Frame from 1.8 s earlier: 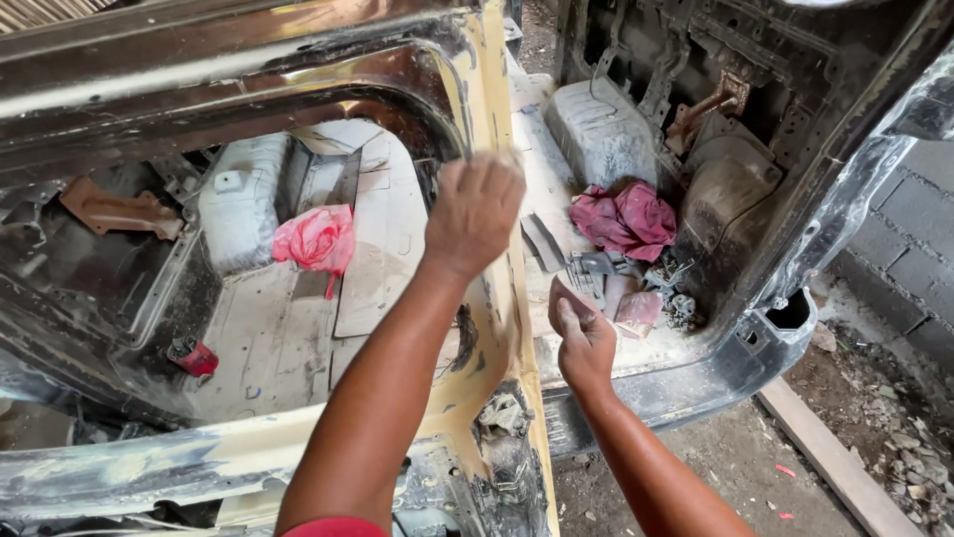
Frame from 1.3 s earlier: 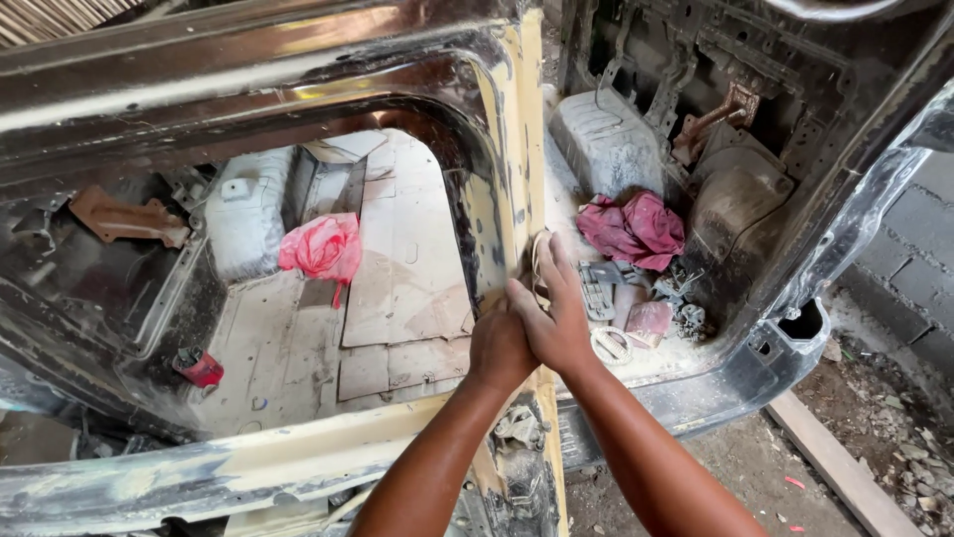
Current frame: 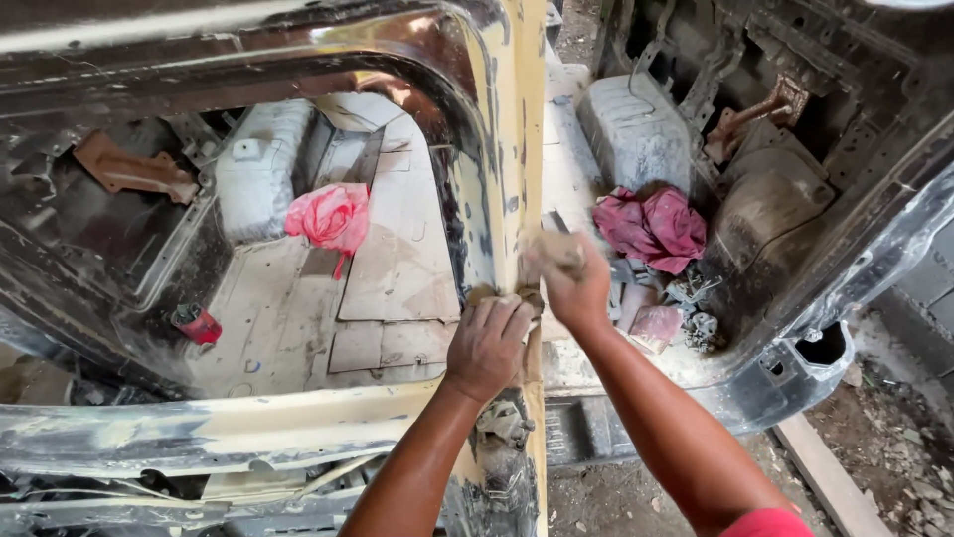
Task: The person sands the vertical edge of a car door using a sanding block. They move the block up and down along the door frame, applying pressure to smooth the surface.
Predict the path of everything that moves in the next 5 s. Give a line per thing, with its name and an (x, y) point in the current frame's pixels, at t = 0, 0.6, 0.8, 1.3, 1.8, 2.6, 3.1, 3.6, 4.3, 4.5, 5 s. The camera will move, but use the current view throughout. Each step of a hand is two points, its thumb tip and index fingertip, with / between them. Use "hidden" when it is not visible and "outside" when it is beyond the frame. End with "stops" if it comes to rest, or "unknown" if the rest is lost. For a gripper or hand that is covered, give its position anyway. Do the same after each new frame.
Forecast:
tan folded sandpaper: (555, 252) (564, 212) (562, 198) (561, 202) (558, 224) (560, 188) (571, 159) (559, 151) (558, 173) (565, 84) (565, 67)
left hand: (532, 325)/(526, 304) (521, 332)/(525, 306) stops
right hand: (533, 251)/(542, 241) (536, 207)/(555, 191) (539, 207)/(550, 195) (535, 199)/(545, 193) (535, 222)/(547, 208) (532, 187)/(553, 174) (544, 161)/(566, 145) (530, 148)/(550, 133) (531, 173)/(547, 155) (530, 100)/(549, 85) (534, 72)/(552, 60)

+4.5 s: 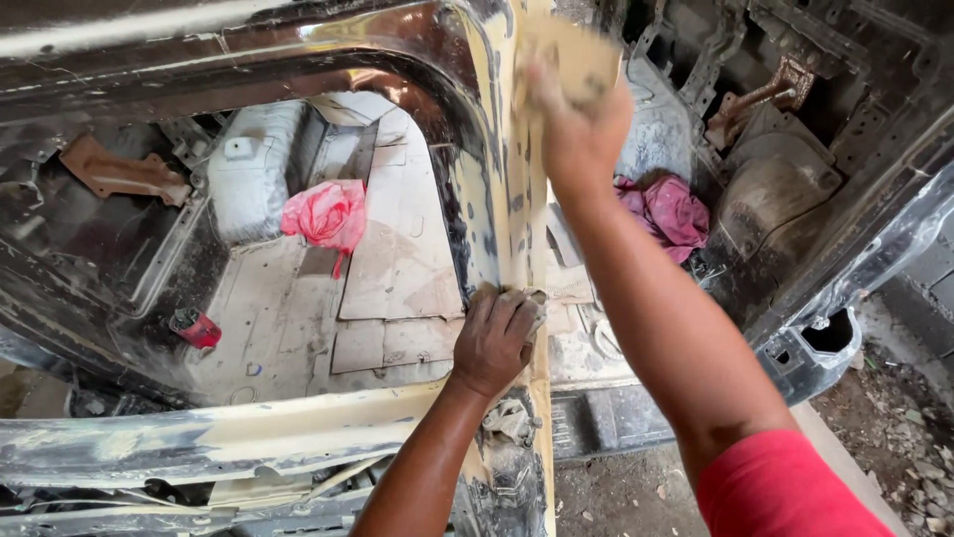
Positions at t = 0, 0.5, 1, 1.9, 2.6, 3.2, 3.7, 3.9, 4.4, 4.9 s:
tan folded sandpaper: (568, 63) (568, 43) (592, 303) (592, 330) (558, 260) (560, 248) (554, 251) (560, 282) (559, 239) (552, 295)
dusty gray-white rag: (525, 297) (514, 293) hidden hidden (523, 428) (523, 426) (523, 432) (524, 435) (523, 437) (513, 427)
left hand: (524, 334)/(532, 302) (525, 329)/(529, 299) (517, 113)/(516, 91) (525, 399)/(519, 398) (528, 383)/(533, 371) (529, 381)/(535, 370) (529, 379)/(535, 366) (534, 376)/(533, 368) (534, 386)/(536, 372) (537, 364)/(531, 363)
right hand: (532, 81)/(551, 65) (536, 50)/(554, 37) (577, 300)/(578, 296) (582, 338)/(588, 325) (537, 271)/(548, 259) (537, 262)/(549, 250) (534, 253)/(545, 244) (534, 280)/(544, 270) (535, 243)/(549, 239) (533, 291)/(545, 273)

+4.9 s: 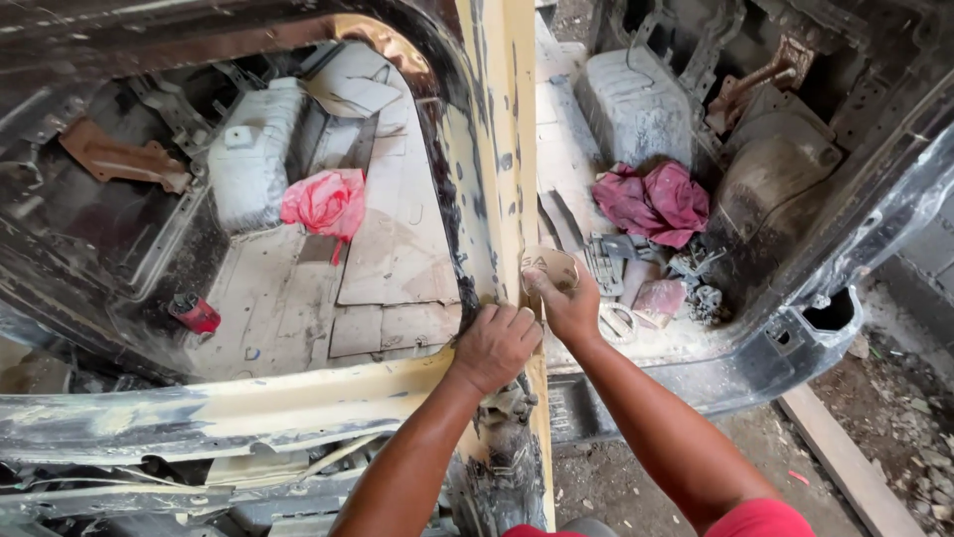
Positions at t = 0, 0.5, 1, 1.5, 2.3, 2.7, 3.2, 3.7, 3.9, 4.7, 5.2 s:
tan folded sandpaper: (549, 270) (546, 228) (546, 233) (542, 271) (552, 250) (552, 242) (546, 218) (552, 228) (592, 264) (549, 273) (545, 266)
right hand: (531, 266)/(543, 250) (526, 236)/(541, 227) (524, 233)/(538, 226) (524, 267)/(536, 255) (530, 253)/(538, 243) (532, 254)/(535, 244) (529, 233)/(527, 228) (537, 240)/(533, 230) (573, 267)/(573, 267) (528, 275)/(538, 266) (527, 268)/(539, 262)

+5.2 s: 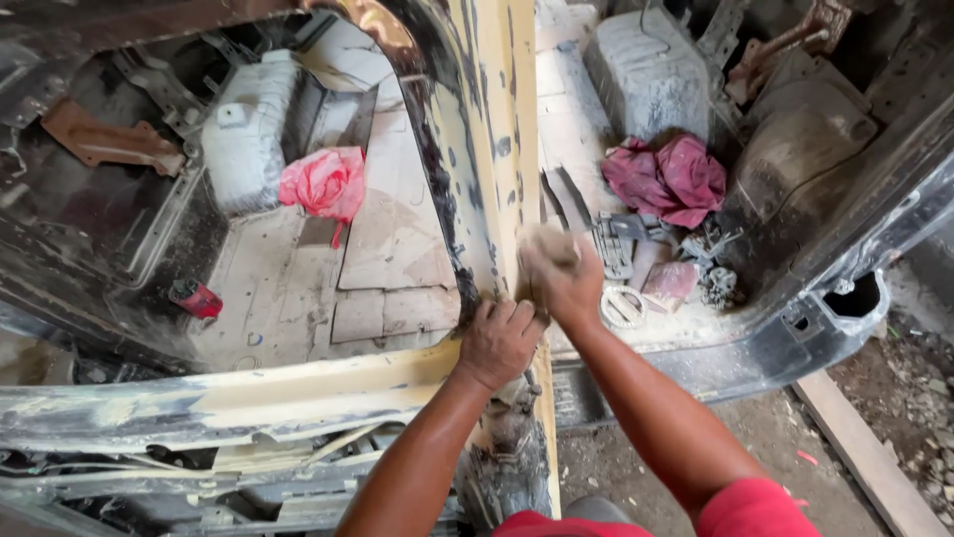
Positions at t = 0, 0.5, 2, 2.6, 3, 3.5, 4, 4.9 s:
tan folded sandpaper: (549, 248) (554, 263) (542, 224) (541, 254) (549, 281) (576, 290) (564, 307) (506, 320)
dusty gray-white rag: (513, 391) (513, 383) (512, 392) (508, 390) hidden hidden hidden (512, 365)
left hand: (538, 326)/(531, 328) (536, 319)/(530, 320) (532, 331)/(531, 321) (532, 325)/(524, 320) (507, 269)/(512, 252) (520, 321)/(510, 327) (475, 200)/(485, 191) (503, 318)/(502, 307)
right hand: (529, 250)/(541, 242) (535, 265)/(543, 252) (522, 228)/(538, 228) (523, 255)/(538, 245) (532, 287)/(540, 273) (560, 292)/(569, 281) (557, 313)/(564, 296) (512, 333)/(506, 331)

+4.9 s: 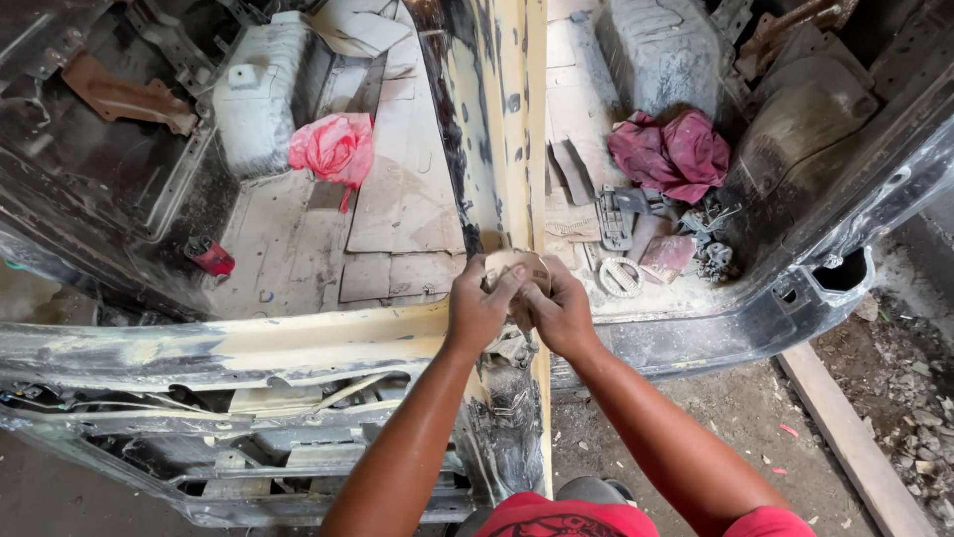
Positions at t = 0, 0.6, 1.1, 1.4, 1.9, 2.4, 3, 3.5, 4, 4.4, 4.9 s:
tan folded sandpaper: (516, 270) (517, 238) (499, 223) (485, 218) (509, 212) (522, 241) (518, 233) (497, 175) (517, 210) (519, 216) (519, 177)
dusty gray-white rag: (520, 310) (560, 227) (538, 209) (549, 201) (556, 173) (557, 163) (530, 99) (501, 88) (500, 80) (525, 84) (535, 87)
left hand: (514, 266)/(512, 258) (497, 228)/(480, 209) (500, 222)/(483, 206) (488, 220)/(474, 213) (516, 208)/(495, 205) (524, 232)/(515, 240) (515, 232)/(508, 240) (503, 183)/(493, 193) (518, 206)/(511, 212) (520, 205)/(508, 209) (505, 171)/(489, 177)
right hand: (521, 283)/(515, 283) (539, 255)/(541, 227) (516, 226)/(534, 227) (533, 210)/(545, 205) (539, 187)/(563, 164) (547, 159)/(561, 140) (540, 39)/(541, 26) (507, 52)/outside (526, 62)/(506, 21) (538, 58)/(516, 23) (546, 62)/(523, 25)

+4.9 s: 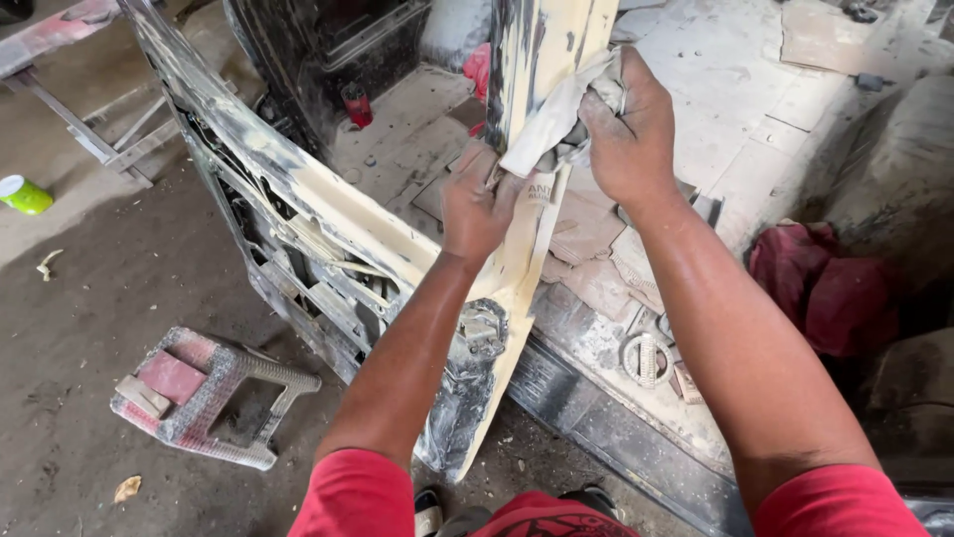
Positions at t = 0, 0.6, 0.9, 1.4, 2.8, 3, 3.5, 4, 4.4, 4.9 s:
tan folded sandpaper: (531, 191) (515, 198) (525, 228) (535, 219) (550, 184) (543, 202) (543, 223) (546, 192) (543, 220) (543, 201)
dusty gray-white rag: (563, 115) (575, 112) (578, 111) (615, 122) (583, 238) (578, 231) (581, 232) (583, 233) (584, 219) (586, 216)
left hand: (518, 177)/(505, 172) (505, 195)/(494, 190) (531, 220)/(517, 215) (530, 228)/(521, 226) (554, 184)/(540, 200) (554, 187)/(542, 197) (554, 205)/(544, 209) stops
right hand: (592, 98)/(581, 47) (601, 95)/(591, 57) (600, 97)/(593, 54) (639, 110)/(634, 68) (581, 242)/(579, 223) (578, 243)/(579, 223) (581, 239)/(580, 223) (582, 245)/(581, 226) (576, 221)/(577, 206) (581, 218)/(580, 205)

